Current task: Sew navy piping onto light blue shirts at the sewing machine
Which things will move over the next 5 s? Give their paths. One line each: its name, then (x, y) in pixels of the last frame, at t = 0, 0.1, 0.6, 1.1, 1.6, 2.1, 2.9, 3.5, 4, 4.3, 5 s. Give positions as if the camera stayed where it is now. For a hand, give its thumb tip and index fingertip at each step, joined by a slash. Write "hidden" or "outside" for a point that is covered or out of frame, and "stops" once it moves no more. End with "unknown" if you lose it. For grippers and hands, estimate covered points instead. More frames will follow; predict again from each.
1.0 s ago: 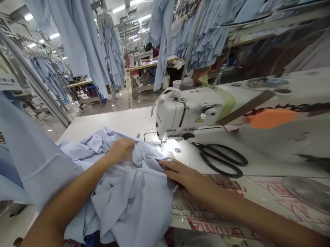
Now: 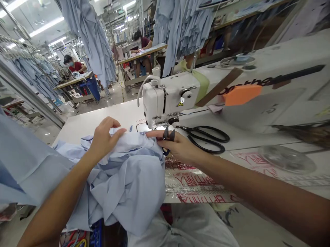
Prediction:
light blue shirt: (121, 175) (122, 173) (125, 172) (118, 163) (113, 157) (119, 156) (118, 157) (117, 156) (117, 158) (117, 158) (110, 163)
small black thread snips: (168, 137) (170, 136) (173, 166) (171, 173) (169, 178) (163, 174) (161, 174) (164, 176) (164, 180) (164, 179) hidden
left hand: (124, 127)/(119, 128) (140, 149)/(129, 136) (129, 134)/(131, 138) unknown
right hand: (157, 144)/(143, 136) (158, 144)/(145, 135) (168, 162)/(148, 157) (194, 207)/(182, 211) (176, 180)/(164, 172) (175, 174)/(162, 171) (176, 173)/(160, 170) (176, 175)/(161, 170) (174, 178)/(160, 175) (171, 178)/(160, 174) (140, 172)/(138, 172)

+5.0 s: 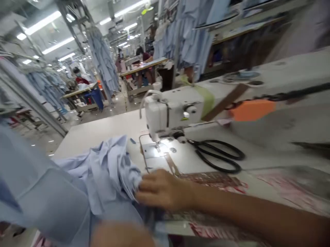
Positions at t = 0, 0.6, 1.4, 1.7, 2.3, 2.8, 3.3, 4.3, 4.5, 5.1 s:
light blue shirt: (106, 182) (106, 187) (106, 167) (110, 178) (103, 198) (129, 191) (125, 200) (128, 192) (129, 192) (130, 194)
small black thread snips: hidden hidden (147, 168) (138, 170) (115, 176) (183, 181) (190, 205) (179, 163) (173, 169) (174, 170)
left hand: (141, 201)/(148, 180) (85, 132)/(90, 130) (102, 100)/(103, 101) (85, 109)/(83, 111) (102, 116)/(100, 124) (157, 164)/(156, 160) (168, 176)/(169, 173) (158, 160)/(158, 162) stops
right hand: (138, 191)/(137, 191) (140, 212)/(140, 211) (133, 164)/(119, 161) (148, 164)/(144, 173) (105, 193)/(84, 201) (189, 183)/(166, 173) (196, 202)/(180, 202) (177, 167)/(171, 165) (178, 170)/(172, 170) (179, 169)/(174, 172)

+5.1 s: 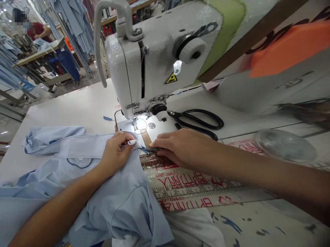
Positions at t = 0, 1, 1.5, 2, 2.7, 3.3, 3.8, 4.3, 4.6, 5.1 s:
small black thread snips: (154, 150) (156, 148) (156, 148) (154, 148) (152, 146) (152, 152) (156, 149) (156, 152) (156, 152) (150, 155)
left hand: (133, 141)/(135, 144) (133, 143)/(134, 145) (134, 143)/(134, 145) (134, 142)/(133, 146) (128, 141)/(131, 141) (135, 149)/(140, 154) (134, 143)/(133, 145) (137, 147)/(137, 149) (137, 147)/(137, 149) (123, 133)/(121, 135)
right hand: (159, 149)/(154, 151) (155, 150)/(150, 150) (154, 149)/(151, 151) (154, 149)/(151, 150) (154, 147)/(149, 148) (156, 152)/(151, 152) (155, 152)/(151, 153) (153, 154)/(150, 156) (152, 154)/(150, 155) (158, 155)/(152, 156)

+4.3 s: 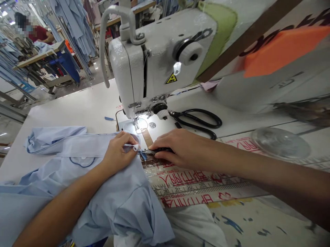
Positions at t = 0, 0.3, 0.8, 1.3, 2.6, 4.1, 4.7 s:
light blue shirt: (101, 189) (100, 189) (101, 189) (100, 188) (96, 192) (101, 177) (105, 167)
small black thread snips: (157, 151) (156, 150) (151, 154) (152, 146) (148, 166) (148, 145) (155, 149)
left hand: (138, 146)/(138, 148) (138, 145)/(138, 148) (124, 133)/(123, 135) (128, 135)/(126, 138) (129, 147)/(142, 145) (128, 146)/(138, 141) (132, 135)/(140, 130)
right hand: (154, 152)/(151, 154) (153, 152)/(151, 154) (159, 153)/(153, 155) (149, 148)/(146, 148) (147, 153)/(144, 153) (154, 136)/(142, 136) (161, 139)/(148, 138)

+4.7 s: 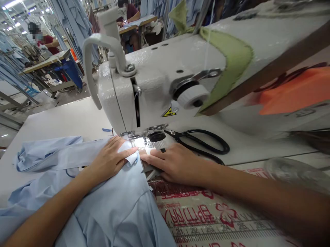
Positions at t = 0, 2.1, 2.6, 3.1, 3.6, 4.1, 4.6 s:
light blue shirt: (93, 199) hidden hidden hidden hidden (55, 239) (75, 210)
small black thread snips: (153, 174) hidden hidden hidden (141, 172) (151, 151) (153, 173)
light blue collar with navy piping: hidden hidden hidden hidden (110, 238) (123, 212) (120, 197)

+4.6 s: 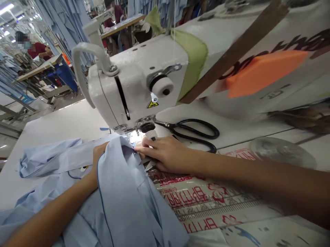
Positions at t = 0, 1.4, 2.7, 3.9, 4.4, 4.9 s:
light blue shirt: (80, 202) (75, 193) (72, 202) (79, 184) (82, 198) (82, 204)
small black thread snips: (151, 165) (152, 169) (148, 144) (145, 161) (147, 151) (138, 157)
light blue collar with navy piping: (121, 189) (127, 202) (130, 212) (126, 200) (121, 196) (121, 196)
left hand: (121, 148)/(123, 149) (132, 153)/(128, 158) (132, 160)/(134, 155) (127, 158)/(133, 154) (126, 155)/(134, 151) (122, 153)/(128, 146)
right hand: (152, 157)/(135, 149) (149, 162)/(140, 161) (144, 145)/(135, 142) (148, 158)/(134, 151) (149, 150)/(139, 146) (140, 148)/(133, 146)

